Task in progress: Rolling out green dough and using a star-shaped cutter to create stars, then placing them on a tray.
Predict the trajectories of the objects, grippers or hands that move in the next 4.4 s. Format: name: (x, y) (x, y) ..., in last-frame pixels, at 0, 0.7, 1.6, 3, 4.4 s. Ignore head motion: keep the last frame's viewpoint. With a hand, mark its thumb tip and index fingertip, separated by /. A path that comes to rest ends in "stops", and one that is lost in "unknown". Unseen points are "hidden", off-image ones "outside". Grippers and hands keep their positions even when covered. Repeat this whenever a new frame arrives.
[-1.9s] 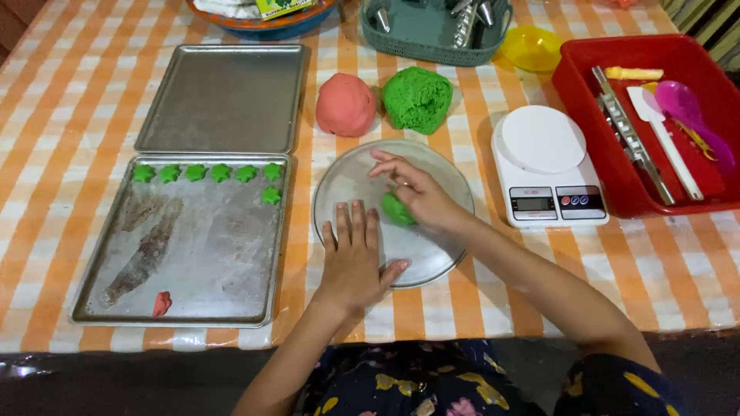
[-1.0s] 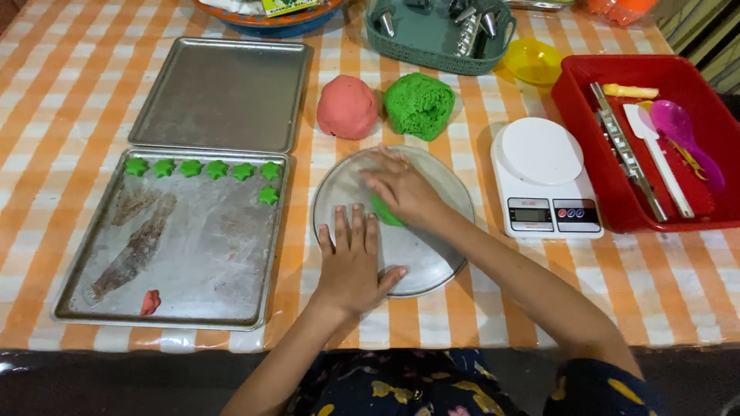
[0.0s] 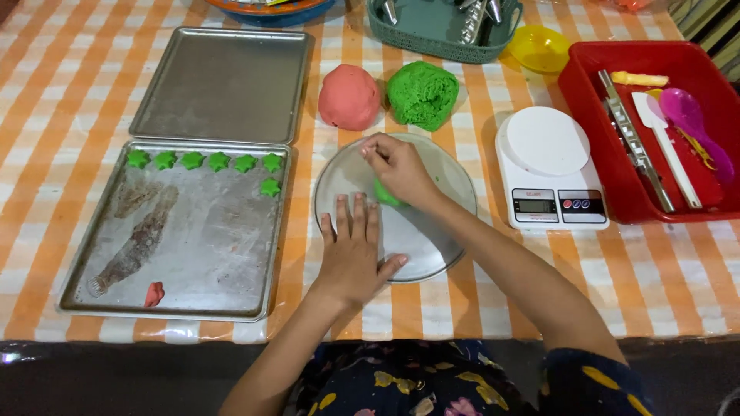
right hand: (368, 151)/(361, 154) (375, 202)/(377, 195) (358, 165)/(362, 149) (394, 205)/(373, 179) (345, 196)/(343, 163)

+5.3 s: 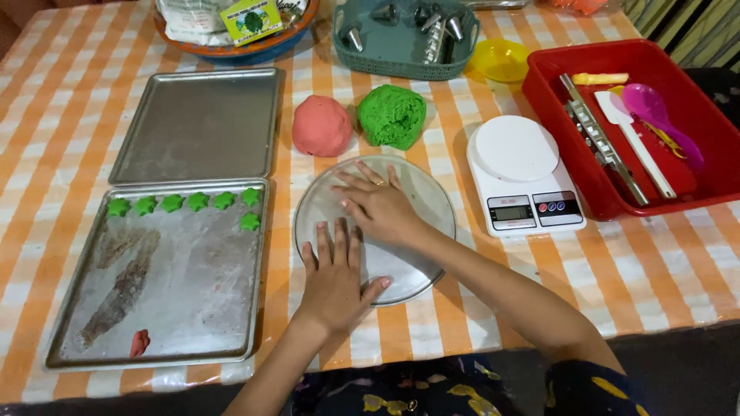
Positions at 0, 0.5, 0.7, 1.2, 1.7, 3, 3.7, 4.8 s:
small piece of green dough: hidden (386, 226) (391, 224) (400, 209) (377, 197) (390, 209) hidden (382, 185)
left hand: (390, 277)/(355, 231) (387, 283)/(369, 244) (380, 286)/(375, 252) (381, 256)/(378, 239) (372, 275)/(358, 238) (403, 195)/(398, 184) (399, 210)/(405, 196) (399, 163)/(400, 174)
right hand: (342, 203)/(333, 192) (374, 232)/(365, 199) (376, 238)/(368, 196) (381, 197)/(380, 193) (358, 163)/(333, 158) (416, 152)/(394, 153) stops

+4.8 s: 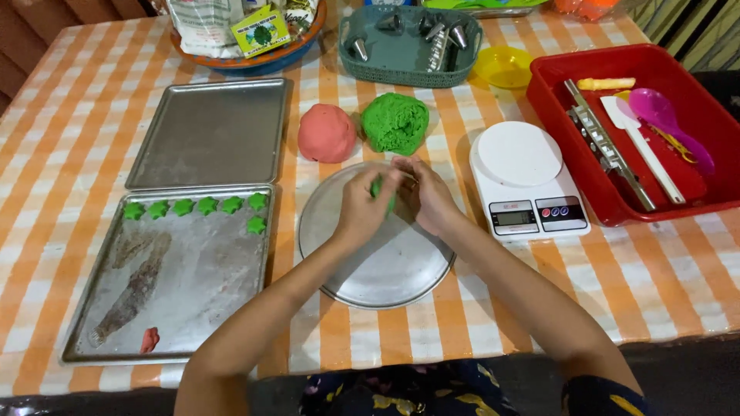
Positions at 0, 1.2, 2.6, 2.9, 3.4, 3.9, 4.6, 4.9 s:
small piece of green dough: (383, 192) (386, 213) (384, 214) (381, 213) (380, 217) (387, 212) (382, 224) (395, 214)
left hand: (397, 170)/(399, 181) (400, 186)/(400, 185) (382, 185)/(384, 175) (397, 176)/(388, 165) (343, 159)/(358, 153) (357, 175)/(373, 169) (396, 239)/(374, 198) (402, 231)/(398, 191)
right hand: (416, 157)/(393, 160) (417, 154)/(394, 158) (400, 163)/(389, 162) (405, 162)/(392, 157) (360, 213)/(354, 196) (385, 175)/(365, 157) (364, 191)/(348, 172) (542, 105)/(543, 77)

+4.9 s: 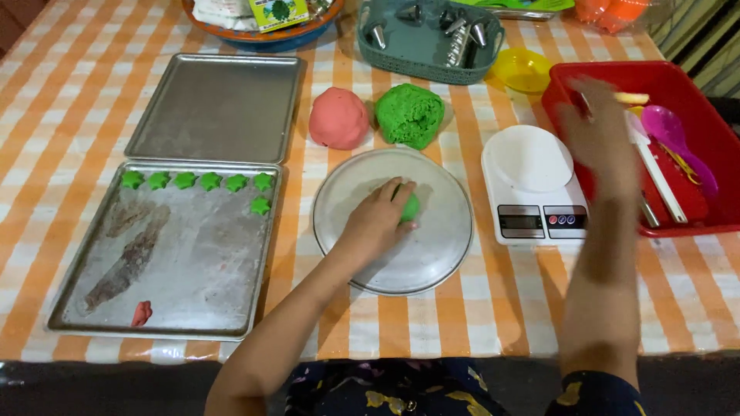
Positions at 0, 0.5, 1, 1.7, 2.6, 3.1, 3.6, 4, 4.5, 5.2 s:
steel rolling pin: (619, 159) (624, 156) (627, 158) (641, 145) (415, 187) (406, 198) (408, 219) (407, 222) (403, 201) (401, 176)
left hand: (413, 225)/(412, 184) (417, 213)/(402, 184) (407, 199)/(407, 187) (412, 221)/(410, 183) (384, 196)/(373, 151) (371, 208)/(371, 190) (351, 248)/(375, 211) (395, 243)/(368, 199) (392, 172)/(379, 145) (367, 120)/(355, 104)
right hand: (567, 110)/(570, 82) (608, 161)/(621, 160) (622, 164)/(628, 164) (627, 160)/(638, 161) (440, 195)/(445, 182) (431, 208)/(433, 194) (434, 233)/(420, 202) (426, 225)/(419, 195) (407, 181)/(419, 153) (416, 130)/(426, 104)

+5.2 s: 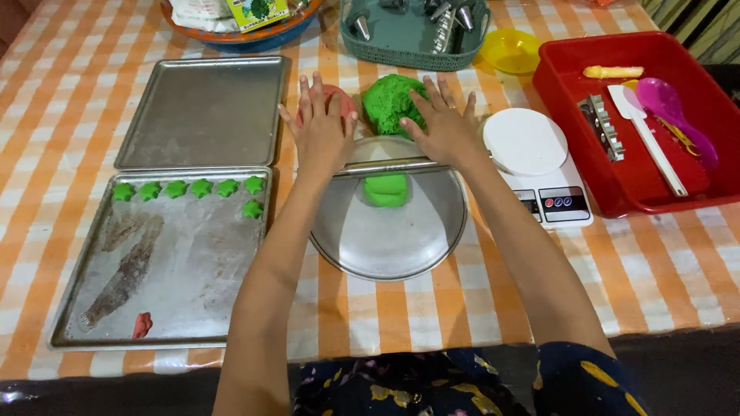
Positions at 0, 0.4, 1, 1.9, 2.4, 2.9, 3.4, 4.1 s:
small piece of green dough: (385, 185) (385, 185) (385, 185) (385, 185) (389, 201) (386, 203) (390, 143) (384, 188)
steel rolling pin: (391, 166) (393, 176) (395, 196) (402, 225) (398, 254) (397, 259) (398, 259) (393, 207)
left hand: (352, 112)/(340, 96) (368, 136)/(359, 111) (374, 187)/(357, 159) (368, 260)/(364, 222) (387, 174)/(395, 159) (388, 183)/(392, 169) (389, 130)/(401, 117) (365, 165)/(377, 151)
right hand: (402, 119)/(412, 92) (402, 142)/(410, 121) (408, 184)/(414, 164) (447, 223)/(431, 210) (438, 241)/(427, 235) (438, 242)/(426, 240) (440, 240)/(428, 237) (451, 215)/(433, 194)

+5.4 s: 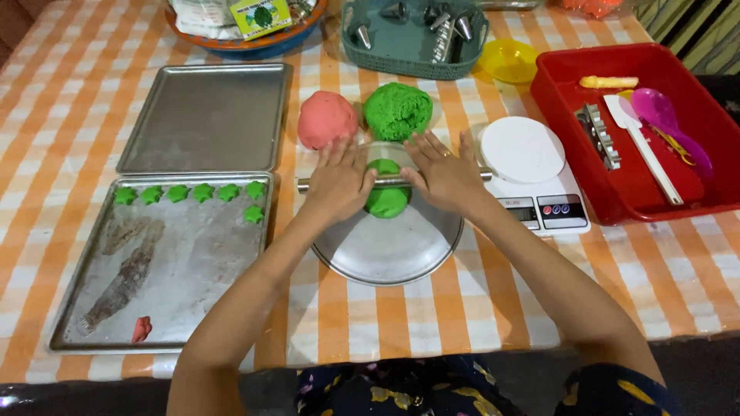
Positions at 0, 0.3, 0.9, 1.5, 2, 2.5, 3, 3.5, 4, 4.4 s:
steel rolling pin: (394, 180) (396, 193) (398, 218) (394, 196) (391, 171) (391, 167) (392, 185) (395, 209) (399, 227) (400, 235)
left hand: (376, 170)/(366, 150) (372, 206)/(367, 174) (366, 268)/(371, 221) (377, 203)/(361, 174) (367, 139)/(359, 105) (362, 133)/(361, 104) (366, 180)/(361, 156) (362, 240)/(364, 200) (362, 263)/(367, 233) (373, 180)/(378, 166)
right hand: (404, 170)/(404, 145) (413, 203)/(413, 169) (429, 255)/(420, 216) (402, 180)/(405, 148) (397, 121)/(409, 89) (399, 118)/(411, 87) (399, 172)/(401, 147) (414, 223)/(409, 189) (439, 236)/(413, 217) (443, 235)/(420, 222)

